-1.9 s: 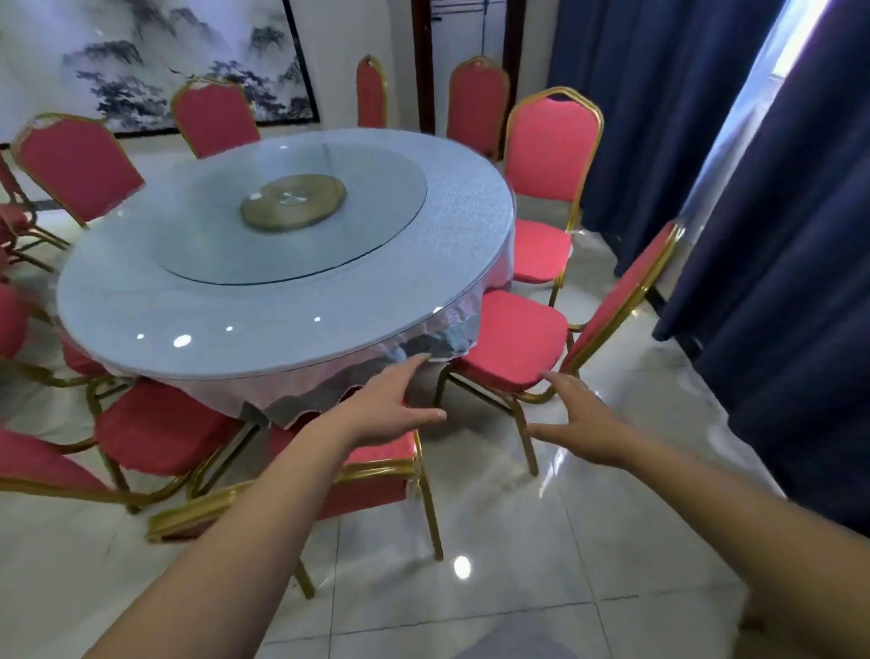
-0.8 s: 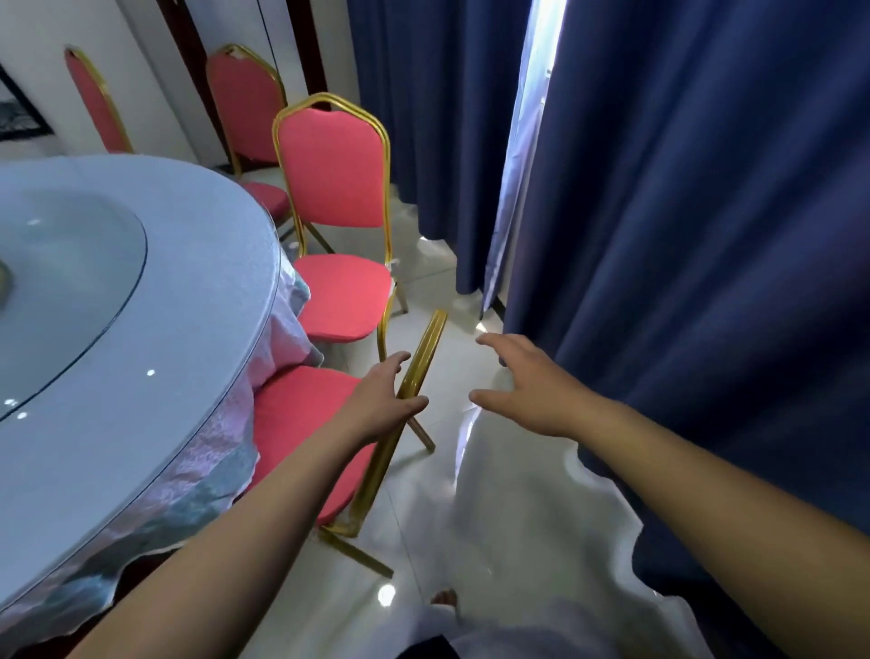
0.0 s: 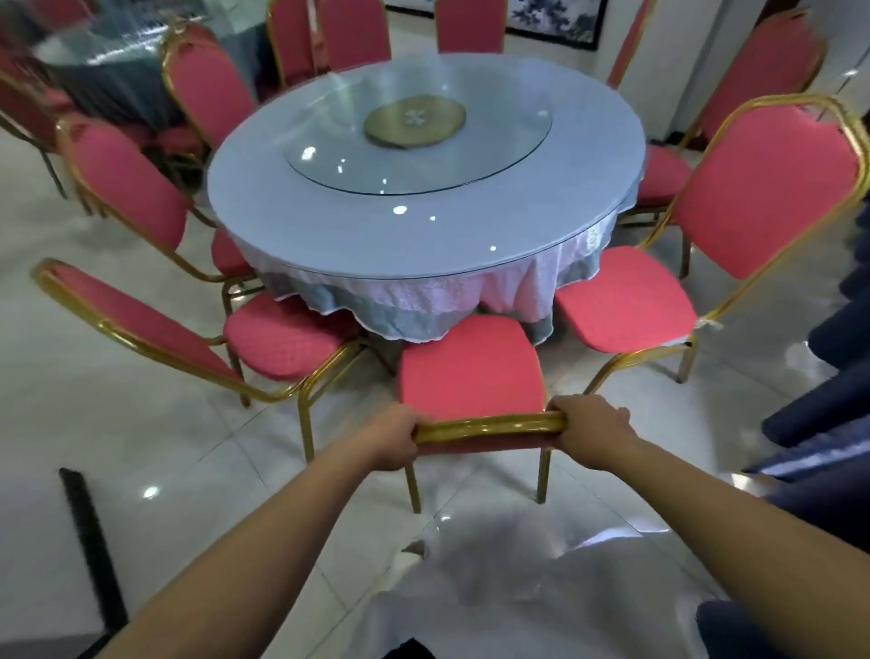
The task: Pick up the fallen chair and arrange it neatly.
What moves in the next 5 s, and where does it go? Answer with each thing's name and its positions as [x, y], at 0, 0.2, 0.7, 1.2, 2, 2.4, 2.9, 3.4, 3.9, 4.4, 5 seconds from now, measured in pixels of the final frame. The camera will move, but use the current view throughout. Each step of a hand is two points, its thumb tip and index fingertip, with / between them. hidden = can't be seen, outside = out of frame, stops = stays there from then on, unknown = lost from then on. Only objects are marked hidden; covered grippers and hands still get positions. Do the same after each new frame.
red chair with gold frame: [476, 401] [455, 427] [441, 375] [398, 433] stops
red chair with gold frame: [700, 258] [700, 258] [700, 258] [700, 258] [700, 258] [700, 258] [700, 258] [697, 256] [691, 258] [693, 300] [670, 296]
left hand: [416, 447]/[422, 452] [375, 492]/[405, 493] [360, 398]/[390, 390] [499, 341]/[507, 312] [770, 279]/[764, 249] [779, 200]/[769, 179] [792, 132]/[774, 123] outside/[799, 130] outside/[834, 135] outside [815, 268]/[807, 248]
right hand: [555, 431]/[551, 430] [536, 463]/[528, 472] [492, 385]/[487, 384] [563, 371]/[578, 339] [828, 282]/[829, 255] [825, 195]/[823, 173] [810, 63]/[798, 48] [791, 111]/[765, 110] [821, 124]/[805, 144] outside [849, 215]/[843, 213]

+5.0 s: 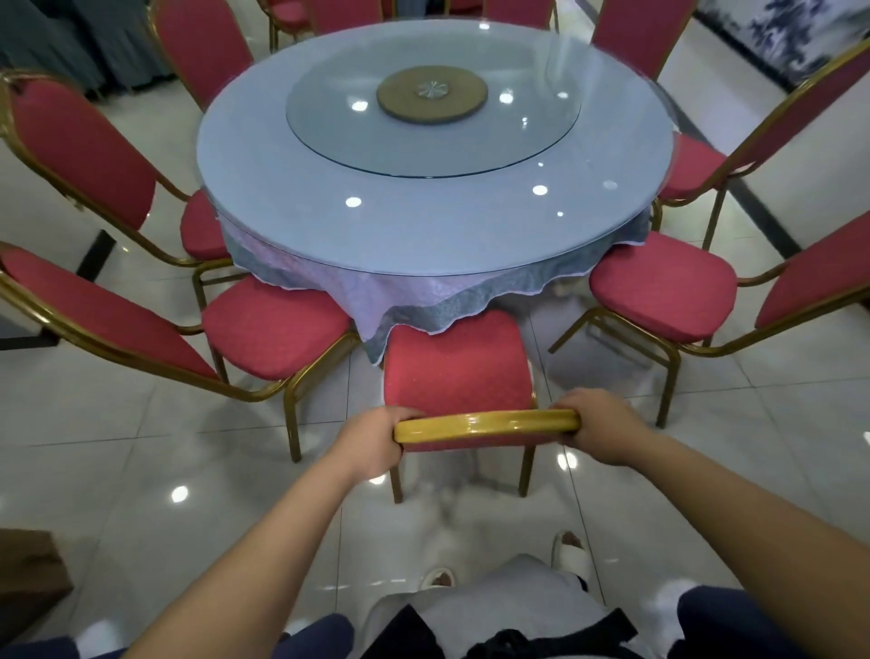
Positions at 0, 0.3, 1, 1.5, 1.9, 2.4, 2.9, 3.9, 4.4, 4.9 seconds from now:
red chair with gold frame: [465, 401] [468, 389] [496, 389] [398, 362] stops
red chair with gold frame: [720, 299] [720, 299] [720, 299] [720, 299] [720, 299] [720, 299] [750, 269] [682, 308] [655, 291] [634, 274]
left hand: [393, 443]/[431, 424] [412, 431]/[439, 416] [538, 429]/[508, 389] [821, 366]/[814, 314] outside outside outside outside [845, 244]/[815, 229] outside
right hand: [554, 438]/[549, 430] [562, 422]/[570, 414] [629, 412]/[600, 368] outside outside outside outside outside [855, 202]/[825, 179] outside

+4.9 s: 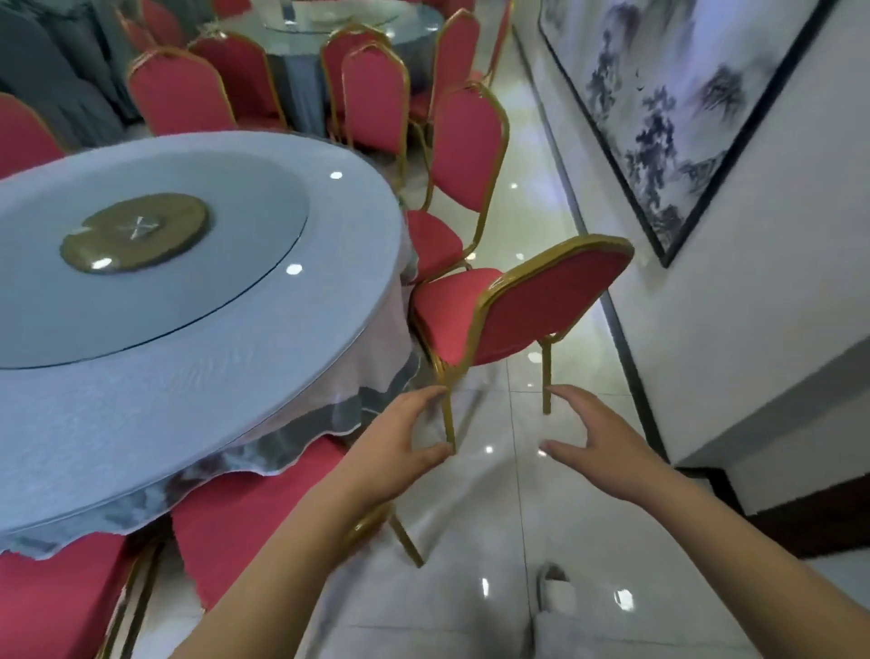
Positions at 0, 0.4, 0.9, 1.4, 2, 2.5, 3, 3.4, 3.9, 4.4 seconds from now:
red chair with gold frame: [503, 312] [503, 312] [511, 306] [498, 322] [518, 367] [473, 350] [445, 336] [391, 380] stops
left hand: [451, 446]/[446, 384] [575, 325]/[561, 277] [557, 269]/[543, 220] [535, 286]/[534, 282] [640, 336]/[622, 315] [574, 305]/[567, 290] [553, 242]/[527, 246] [535, 162]/[508, 147] [536, 122]/[513, 99] [493, 83]/[467, 75]
right hand: [537, 441]/[546, 384] [661, 331]/[657, 288] [611, 253]/[601, 210] [603, 273]/[586, 257] [656, 266]/[630, 277] [584, 232]/[573, 246] [558, 217]/[536, 219] [561, 156]/[536, 138] [553, 118]/[536, 97] [504, 87]/[485, 67]

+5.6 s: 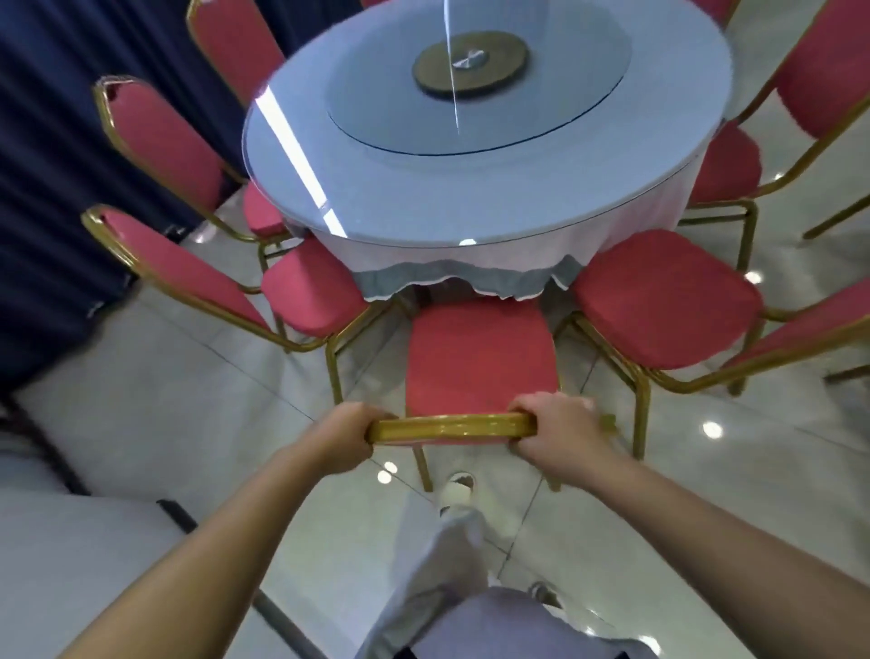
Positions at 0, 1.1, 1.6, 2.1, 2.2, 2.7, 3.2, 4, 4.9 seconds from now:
red chair with gold frame: [476, 387] [475, 346] [473, 342] [473, 342] [473, 342] [473, 342] [473, 342] [473, 342] hidden
red chair with gold frame: [714, 323] [714, 323] [714, 323] [714, 323] [714, 323] [761, 299] [732, 308] [730, 269] [614, 319]
left hand: [363, 443]/[399, 438] [395, 350]/[442, 309] [729, 331]/[767, 255] outside outside outside outside outside outside
right hand: [505, 434]/[510, 426] [526, 345]/[537, 311] [822, 359]/[851, 309] outside outside outside outside outside outside

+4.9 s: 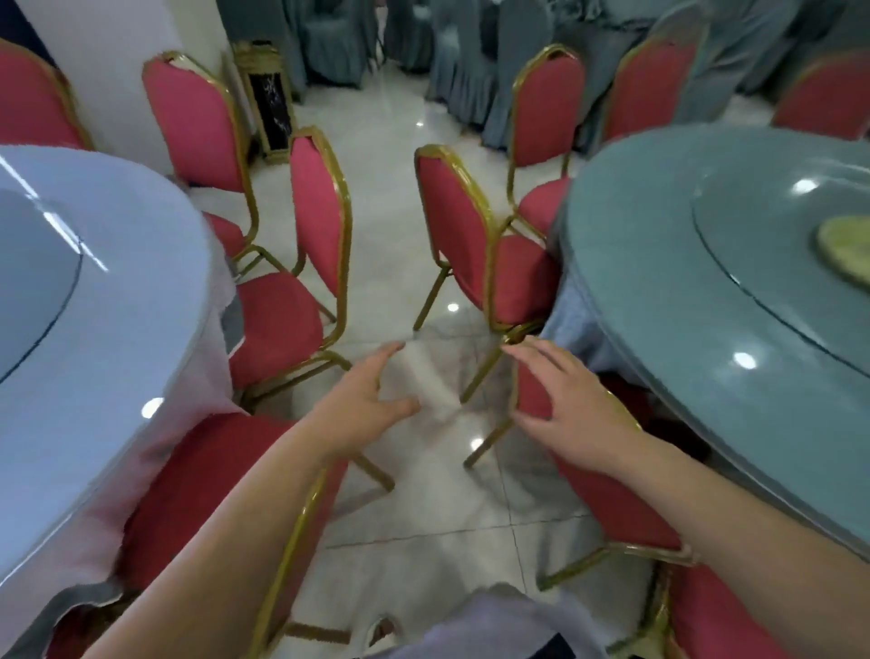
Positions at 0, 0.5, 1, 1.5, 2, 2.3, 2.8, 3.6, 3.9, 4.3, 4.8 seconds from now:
red chair with gold frame: [487, 251] [487, 251] [487, 251] [479, 240] [471, 270] [481, 282] [480, 293] [459, 275] stops
red chair with gold frame: [605, 469] [605, 469] [605, 469] [605, 469] [605, 469] [605, 469] [605, 469] [589, 448] [591, 450] [576, 451] [569, 461]
left hand: [424, 396]/[404, 335] [538, 364]/[520, 319] [506, 224]/[471, 206] [462, 163]/[434, 151] [450, 176]/[436, 154] [464, 168]/[460, 147] [466, 176]/[460, 152] [532, 400]/[571, 371] [546, 381]/[559, 385] [525, 372]/[536, 378] [512, 386]/[519, 398]
right hand: [511, 412]/[505, 344] [633, 396]/[636, 355] [587, 291]/[605, 264] [469, 211]/[488, 201] [447, 224]/[452, 215] [443, 212]/[459, 206] [449, 224]/[466, 210] [592, 439]/[598, 399] [646, 506]/[620, 455] [605, 494]/[584, 450] [590, 515]/[577, 467]

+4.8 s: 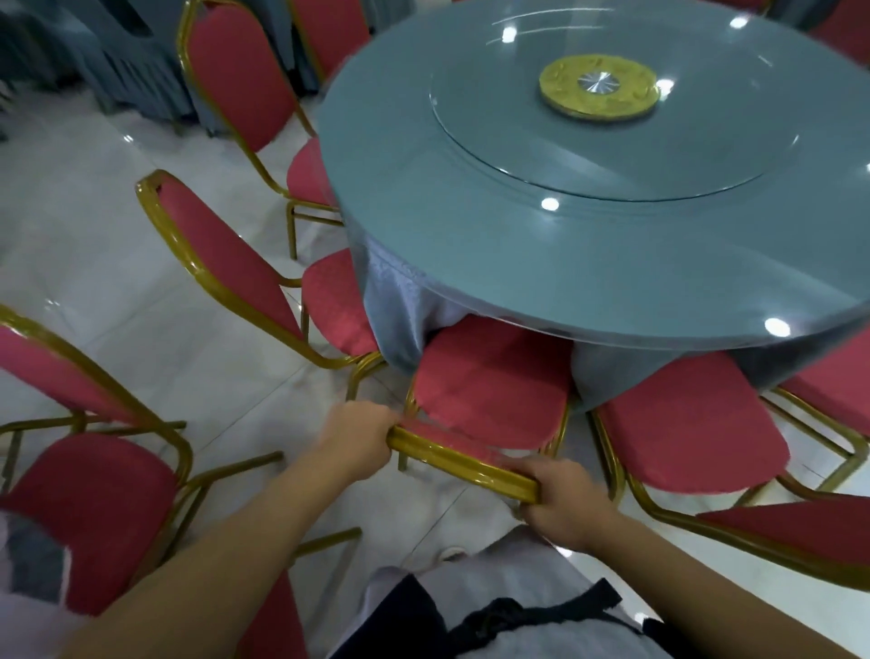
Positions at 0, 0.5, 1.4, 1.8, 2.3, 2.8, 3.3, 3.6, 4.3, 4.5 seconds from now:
red chair with gold frame: [483, 414] [473, 420] [474, 429] [480, 432] [473, 436] stops
red chair with gold frame: [714, 462] [714, 462] [714, 462] [714, 462] [714, 462] [714, 462] [710, 437] [731, 433] [701, 448] [698, 444]
left hand: [386, 430]/[400, 433] [374, 439]/[388, 447] [374, 455]/[389, 464] [406, 494]/[423, 456] [693, 604]/[685, 515] outside outside outside outside outside
right hand: [525, 507]/[490, 466] [522, 506]/[480, 465] [525, 539]/[480, 493] [527, 546]/[505, 505] [772, 646]/[755, 568] outside outside outside outside outside

